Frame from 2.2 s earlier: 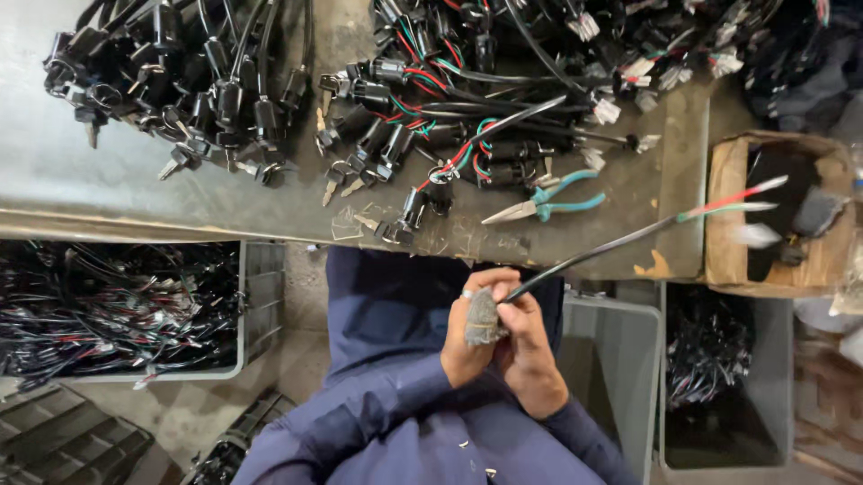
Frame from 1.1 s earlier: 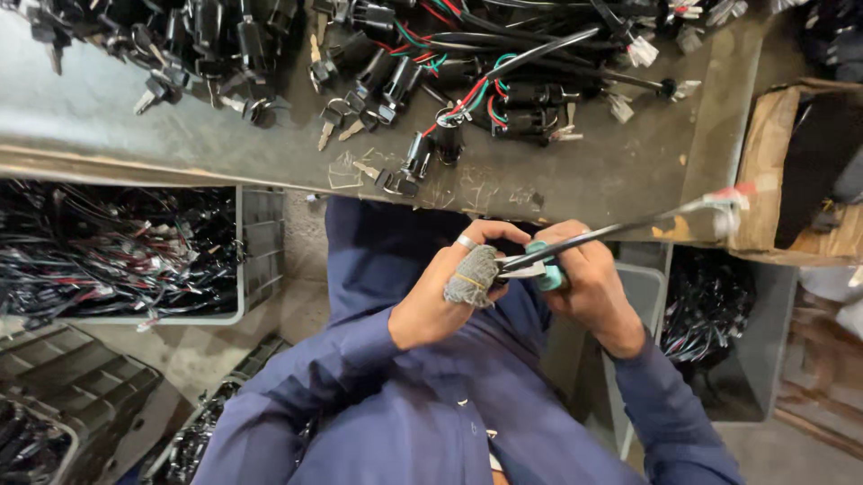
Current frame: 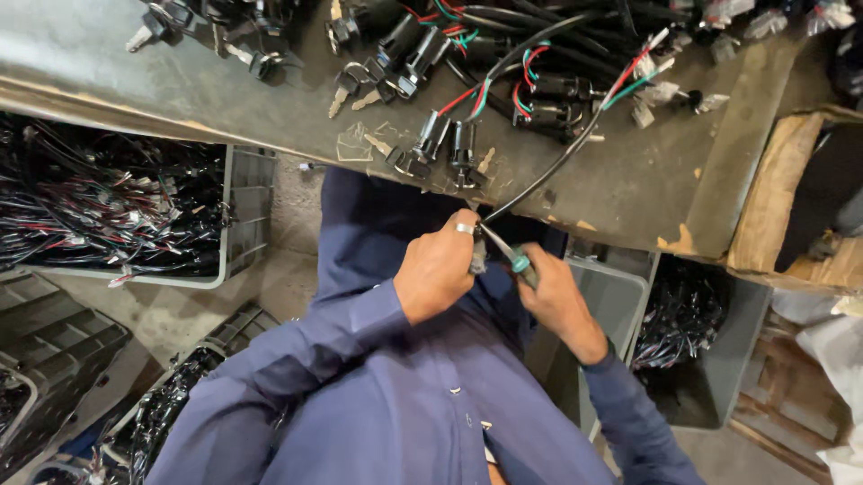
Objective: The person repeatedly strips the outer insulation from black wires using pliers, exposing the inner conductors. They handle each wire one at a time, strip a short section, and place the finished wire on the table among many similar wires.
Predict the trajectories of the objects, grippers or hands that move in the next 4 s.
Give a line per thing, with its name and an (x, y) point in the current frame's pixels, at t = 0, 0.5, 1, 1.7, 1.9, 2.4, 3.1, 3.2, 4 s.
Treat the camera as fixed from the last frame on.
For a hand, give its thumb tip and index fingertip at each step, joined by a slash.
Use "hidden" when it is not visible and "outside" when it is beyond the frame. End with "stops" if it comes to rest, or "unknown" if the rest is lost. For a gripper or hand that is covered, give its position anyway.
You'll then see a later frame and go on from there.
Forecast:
teal-handled needle-nose pliers: (519, 263) (500, 265) (516, 262) (539, 154) (541, 175) (552, 136) stops
black cable with key switch: (556, 168) (550, 171) (563, 200) hidden hidden hidden hidden hidden hidden
black cable with key switch: (495, 70) (495, 70) (495, 70) (495, 70) (494, 42) outside (604, 248) (634, 252) (616, 228)
left hand: (470, 252)/(470, 223) (450, 240)/(459, 205) (491, 268)/(507, 231) (440, 96)/(435, 60) (457, 95)/(467, 67) (491, 71)/(501, 28) (521, 298)/(536, 269) (523, 299)/(547, 277) (492, 269)/(506, 248)
right hand: (517, 271)/(520, 252) (491, 282)/(496, 256) (488, 266)/(499, 245) (543, 192)/(563, 146) (547, 201)/(563, 155) (559, 181)/(569, 144) (798, 171)/(720, 212) outside/(813, 236) (516, 257)/(515, 242)

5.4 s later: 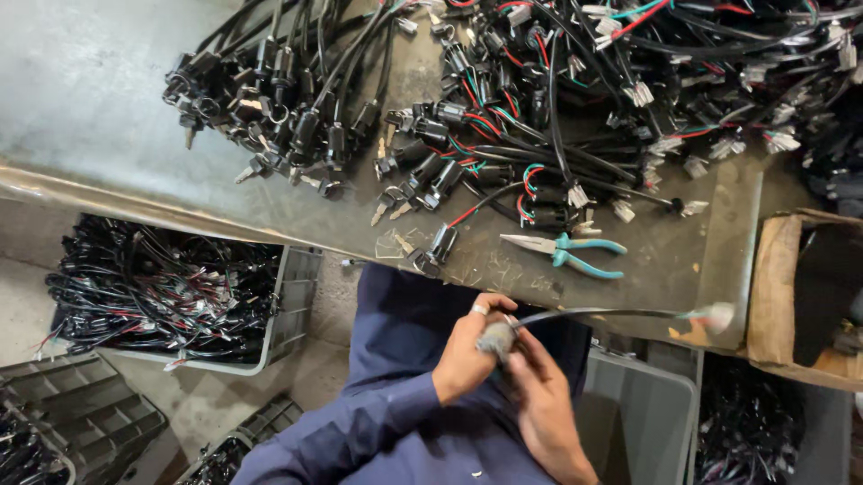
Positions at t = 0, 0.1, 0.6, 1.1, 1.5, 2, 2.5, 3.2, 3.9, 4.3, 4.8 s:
teal-handled needle-nose pliers: (561, 251) (561, 251) (561, 251) (568, 250) (569, 366) (550, 365) (543, 345) (537, 356) (523, 361) (548, 369) (533, 352)
black cable with key switch: (583, 311) (576, 311) (612, 332) (600, 276) (563, 270) (605, 340) (564, 273) (573, 280) (573, 288) (655, 341) (567, 277)
left hand: (508, 331)/(511, 308) (505, 331)/(510, 307) (539, 366)/(547, 335) (525, 321)/(523, 310) (493, 307)/(500, 301) (509, 336)/(528, 335) (501, 343)/(503, 319) (490, 347)/(490, 321) (481, 343)/(489, 314) (513, 387)/(549, 358) (499, 343)/(497, 305)
right hand: (523, 357)/(519, 329) (516, 365)/(516, 332) (537, 365)/(534, 350) (565, 284)/(594, 252) (551, 385)/(559, 358) (546, 375)/(540, 341) (554, 370)/(548, 330) (539, 369)/(540, 349) (523, 379)/(522, 349) (530, 361)/(525, 345) (524, 359)/(529, 340)

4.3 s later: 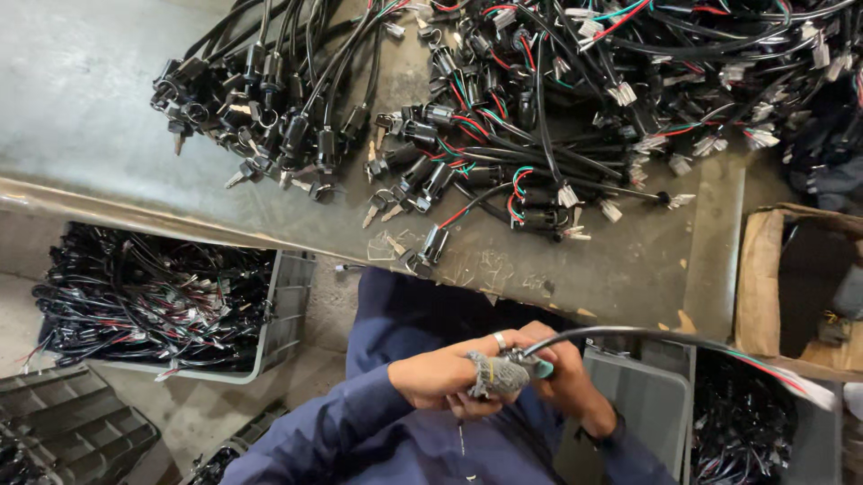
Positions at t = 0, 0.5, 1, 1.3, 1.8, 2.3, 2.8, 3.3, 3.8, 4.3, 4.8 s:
teal-handled needle-nose pliers: (541, 366) (525, 350) (544, 252) (537, 276) (567, 228) stops
black cable with key switch: (641, 333) (554, 274) hidden hidden hidden hidden hidden hidden hidden hidden hidden
black cable with key switch: (471, 203) (471, 203) (471, 203) (478, 206) (556, 309) (616, 336) (586, 319) (596, 325) (616, 321) (615, 303) (580, 270)
left hand: (504, 384)/(539, 354) (490, 342)/(487, 304) (357, 195)/(340, 140) (439, 245)/(450, 211) (522, 358)/(534, 338) (548, 369)/(560, 353) (521, 355)/(526, 339) (522, 345)/(530, 317) (509, 360)/(540, 320) (516, 350)/(531, 308) (501, 324)/(505, 293)
right hand: (523, 359)/(517, 344) (516, 357)/(520, 339) (544, 280)/(565, 242) (555, 294)/(559, 258) (668, 222)/(600, 208) (712, 283)/(686, 321) (567, 325)/(551, 326) (543, 337)/(548, 328) (540, 345)/(558, 306) (536, 329)/(547, 305) (499, 357)/(501, 321)

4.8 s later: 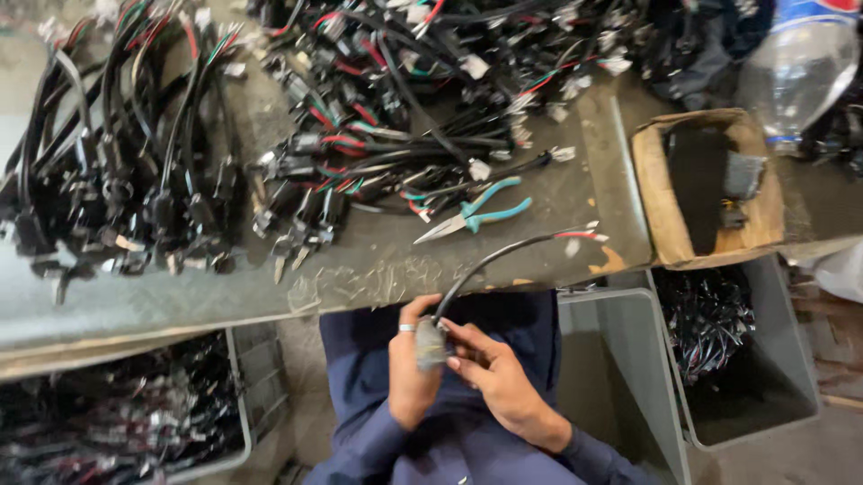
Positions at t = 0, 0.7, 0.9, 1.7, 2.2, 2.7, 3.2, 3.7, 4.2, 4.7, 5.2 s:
teal-handled needle-nose pliers: (469, 217) (469, 217) (469, 217) (465, 234) (478, 346) (489, 318) (479, 325) (475, 330) (472, 338) (473, 334) (470, 247)
black cable with key switch: (488, 259) (518, 262) (453, 228) (465, 236) (502, 262) (469, 288) (451, 246) (456, 243) (466, 252) (478, 262) hidden
left hand: (442, 331)/(436, 299) (454, 333)/(449, 307) (421, 316)/(420, 306) (427, 305)/(423, 299) (428, 311)/(442, 306) (442, 329)/(444, 305) (440, 335)/(436, 326) (417, 346)/(410, 321) (424, 352)/(417, 316) (438, 373)/(437, 321) (253, 234)/(224, 186)
right hand: (451, 363)/(443, 327) (450, 350)/(447, 333) (470, 264)/(477, 226) (473, 261)/(489, 214) (474, 376)/(467, 331) (510, 343)/(479, 305) (497, 340)/(476, 314) (483, 340)/(478, 326) (474, 360)/(466, 336) (478, 348)/(464, 330) (481, 278)/(481, 237)

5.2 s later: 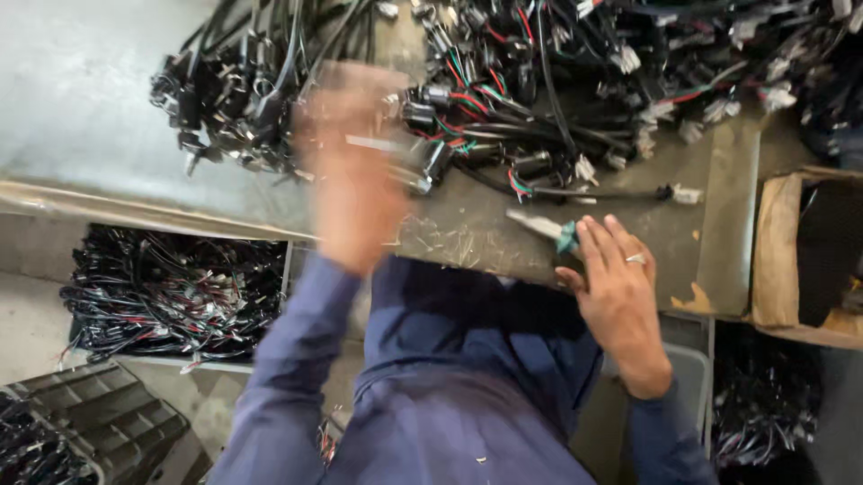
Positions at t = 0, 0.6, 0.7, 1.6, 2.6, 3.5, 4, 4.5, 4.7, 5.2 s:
teal-handled needle-nose pliers: (566, 236) (586, 227) stops
black cable with key switch: hidden (618, 170) (616, 226) hidden hidden hidden hidden hidden hidden hidden
black cable with key switch: hidden hidden hidden hidden (555, 188) (628, 339) (604, 312) (625, 332) (622, 335) (602, 292)
left hand: (386, 150)/(377, 98) (553, 236)/(576, 199) (557, 301)/(594, 258) (384, 71)/outside (528, 267)/(561, 215) (553, 371)/(569, 355) (524, 330)/(530, 325) (552, 365)/(567, 341) (532, 367)/(542, 347) (534, 337)/(533, 330)
right hand: (567, 269)/(584, 229) (618, 231)/(624, 202) (655, 234)/(621, 210) (581, 255)/(598, 221) (577, 230)/(545, 203) (845, 264)/(772, 306) (780, 281)/(750, 308) (807, 287)/(734, 327) (835, 295)/(758, 322) (699, 287)/(648, 255)

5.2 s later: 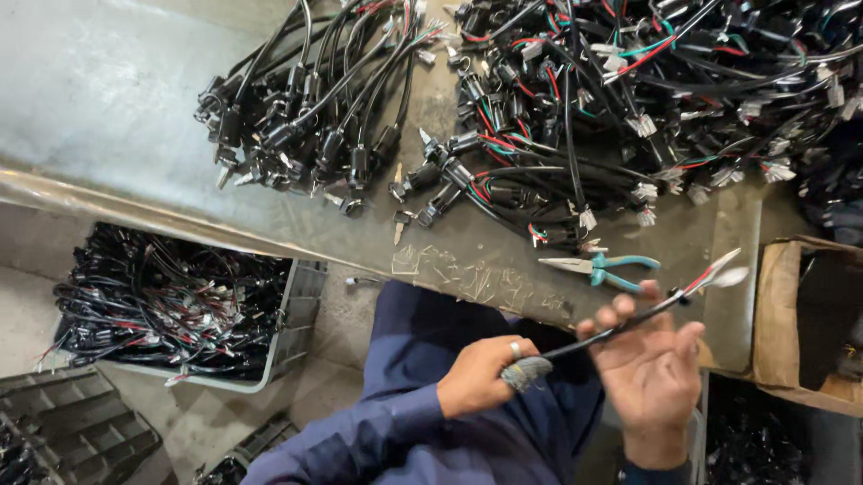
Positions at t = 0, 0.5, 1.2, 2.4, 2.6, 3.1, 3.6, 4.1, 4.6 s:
teal-handled needle-nose pliers: (597, 269) (597, 269) (597, 269) (597, 269) (597, 269) (597, 269) (597, 269) (603, 274) (527, 392)
black cable with key switch: (607, 333) (627, 372) (639, 375) (605, 358) (612, 339) (570, 317) (622, 340) (575, 282) (552, 284)
left hand: (540, 373)/(538, 367) (545, 401)/(554, 388) (543, 406)/(551, 393) (523, 381)/(541, 344) (538, 365)/(537, 333) (515, 349)/(520, 328) (557, 391)/(559, 356) (521, 329)/(521, 321) (501, 321)/(512, 316)
right hand: (697, 333)/(650, 300) (795, 310)/(773, 311) (841, 348)/(785, 362) (541, 363)/(544, 358) (554, 356)/(545, 343) (521, 385)/(520, 347) (552, 389)/(545, 372) (579, 287)/(607, 251) (519, 420)/(518, 380)

